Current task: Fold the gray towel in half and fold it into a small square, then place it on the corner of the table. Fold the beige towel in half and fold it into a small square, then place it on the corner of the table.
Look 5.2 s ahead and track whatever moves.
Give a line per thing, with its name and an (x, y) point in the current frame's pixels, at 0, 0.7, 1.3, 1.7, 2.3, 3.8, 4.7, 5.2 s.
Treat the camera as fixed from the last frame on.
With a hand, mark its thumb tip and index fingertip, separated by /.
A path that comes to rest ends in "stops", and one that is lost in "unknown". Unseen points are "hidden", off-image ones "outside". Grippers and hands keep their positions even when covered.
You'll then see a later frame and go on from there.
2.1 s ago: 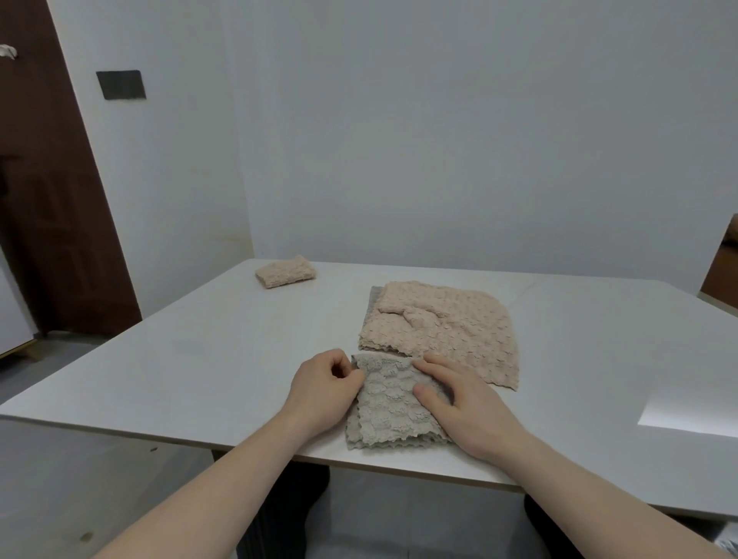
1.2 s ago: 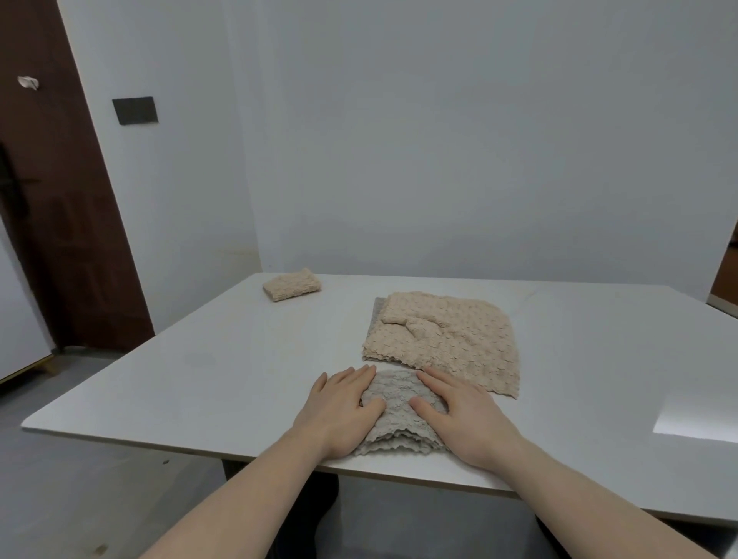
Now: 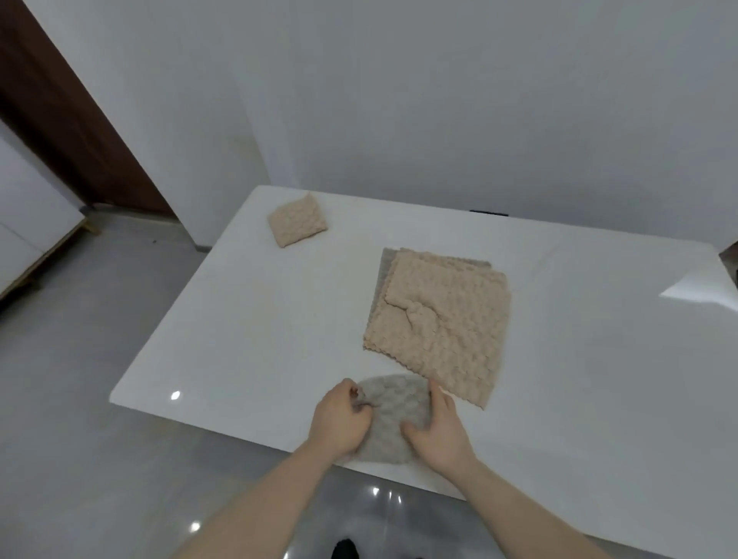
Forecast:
gray textured towel: (392, 418) (352, 415) (240, 338) (244, 321) (214, 302) (210, 304) stops
small folded beige towel: (297, 220) (297, 220) (297, 220) (297, 220) (297, 220) (294, 214) (327, 211) (327, 211)
left hand: (364, 410)/(363, 404) (318, 415)/(310, 393) (210, 331)/(203, 325) (214, 314)/(199, 316) (184, 300)/(178, 308) (189, 308)/(209, 300) (183, 314)/(208, 302) (131, 324)/(163, 306)
right hand: (401, 422)/(426, 380) (377, 405)/(376, 403) (249, 329)/(260, 338) (254, 306)/(266, 313) (225, 287)/(232, 290) (265, 247)/(271, 239) (227, 280)/(252, 279) (206, 325)/(244, 321)

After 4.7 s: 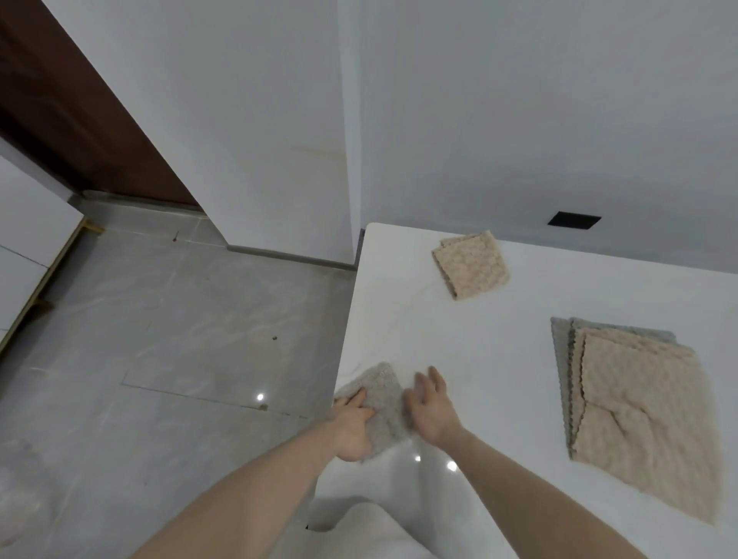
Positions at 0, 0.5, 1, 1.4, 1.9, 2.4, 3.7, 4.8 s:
left hand: (370, 444)/(373, 406) (337, 485)/(352, 441) (379, 503)/(387, 455) (502, 552)/(496, 503) outside/(540, 536) outside (618, 494)/(610, 496) (612, 496)/(625, 470)
right hand: (406, 391)/(419, 375) (431, 480)/(453, 454) (462, 497)/(478, 453) outside/(614, 537) outside outside (692, 509)/(686, 491) (729, 509)/(724, 512)

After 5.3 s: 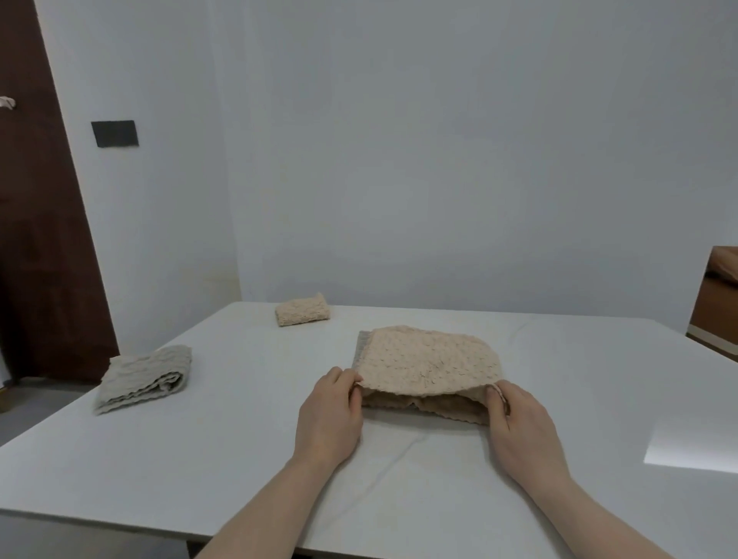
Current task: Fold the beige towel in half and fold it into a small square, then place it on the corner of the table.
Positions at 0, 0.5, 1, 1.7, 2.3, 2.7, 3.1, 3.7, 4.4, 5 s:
beige textured towel: (429, 362) (426, 379) (425, 403) (432, 391) (425, 433) (428, 435) (428, 457) (424, 475) (432, 481) (430, 460)
left hand: (353, 385)/(361, 385) (349, 407)/(357, 416) (335, 440)/(343, 443) (296, 249)/(284, 279) (334, 320)/(336, 349) (338, 328)/(343, 349) (325, 405)/(332, 397) (318, 493)/(317, 471) (369, 458)/(352, 447) (424, 467)/(407, 421)
right hand: (496, 392)/(498, 416) (484, 416)/(476, 429) (503, 452)/(491, 459) (549, 251)/(555, 276) (515, 327)/(511, 333) (519, 351)/(509, 352) (533, 417)/(522, 422) (548, 536)/(542, 539) (517, 488)/(520, 504) (467, 458)/(466, 421)

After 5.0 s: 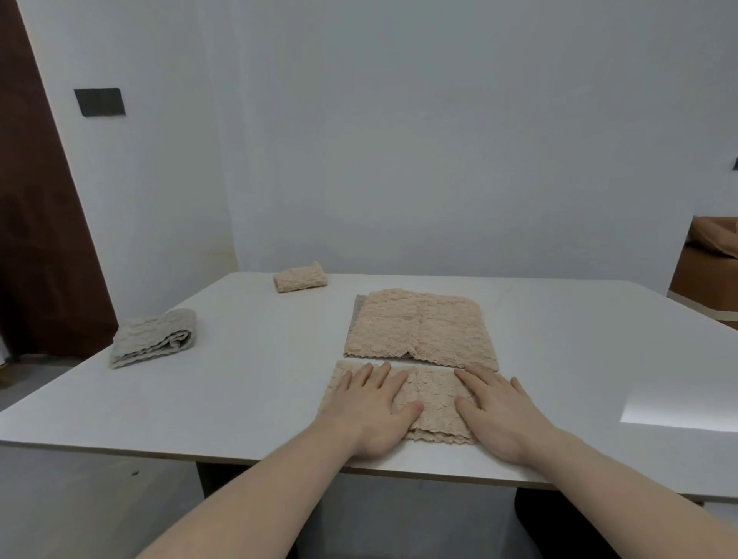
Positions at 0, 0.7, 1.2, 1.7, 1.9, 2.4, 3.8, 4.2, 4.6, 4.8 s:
beige textured towel: (424, 401) (413, 395) (407, 396) (408, 397) (411, 398) (414, 391) (372, 390) stops
left hand: (419, 399)/(403, 365) (375, 391)/(353, 359) (358, 390)/(339, 360) (358, 391)/(339, 360) (357, 391)/(338, 360) (354, 392)/(339, 362) (342, 380)/(328, 391) (366, 393)/(367, 362) (367, 395)/(357, 359) (361, 391)/(348, 356)
right hand: (458, 392)/(457, 364) (458, 388)/(458, 359) (458, 389)/(462, 359) (478, 378)/(484, 363) (478, 386)/(485, 372) (449, 347)/(453, 335) (390, 390)/(392, 366) (389, 392)/(393, 360) (391, 393)/(398, 360) (392, 393)/(400, 360)

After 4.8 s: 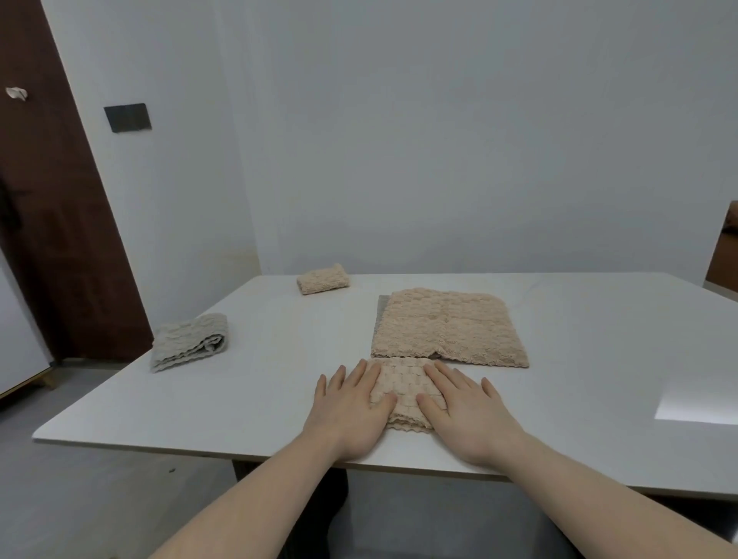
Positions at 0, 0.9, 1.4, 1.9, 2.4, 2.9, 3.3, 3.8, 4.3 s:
beige textured towel: (406, 392) (406, 391) (405, 398) (429, 347) (545, 275) (715, 214) (735, 218) outside outside
left hand: (392, 391)/(377, 357) (373, 384)/(369, 384) (379, 388)/(374, 380) (393, 328)/(385, 338) (513, 253)/(494, 249) (714, 203)/(737, 174) outside/(705, 187) outside outside
right hand: (423, 392)/(428, 360) (427, 390)/(439, 355) (425, 396)/(419, 366) (463, 325)/(448, 309) (602, 238)/(585, 222) outside/(737, 156) outside outside outside

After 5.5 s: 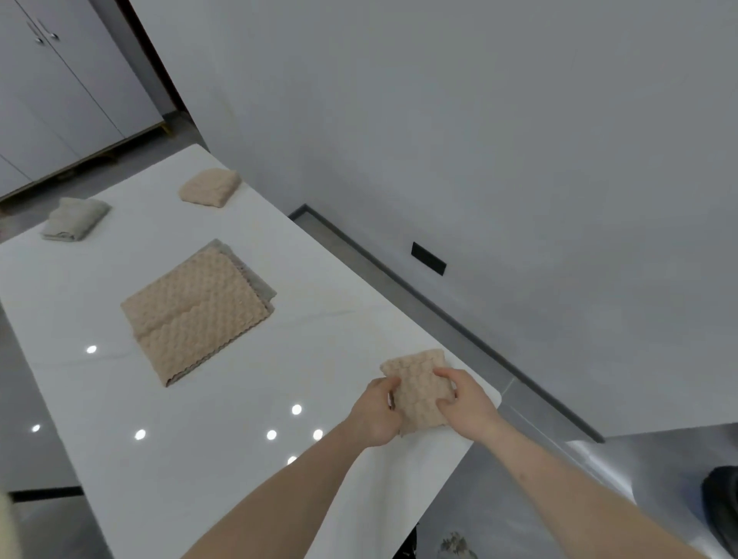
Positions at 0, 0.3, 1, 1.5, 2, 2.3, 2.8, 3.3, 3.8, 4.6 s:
beige textured towel: (419, 391) (430, 384) (385, 388) (350, 301) stops
left hand: (402, 414)/(402, 389) (421, 406)/(420, 381) (370, 397)/(367, 373) (342, 321)/(330, 294) (322, 365)/(321, 337) (301, 436)/(304, 389) outside/(234, 528) outside outside (16, 555)/(74, 503)
right hand: (444, 401)/(436, 370) (454, 403)/(447, 370) (410, 412)/(400, 393) (368, 320)/(364, 298) (365, 348)/(355, 318) (348, 407)/(347, 364) (323, 549)/(331, 481) outside outside outside/(190, 549)

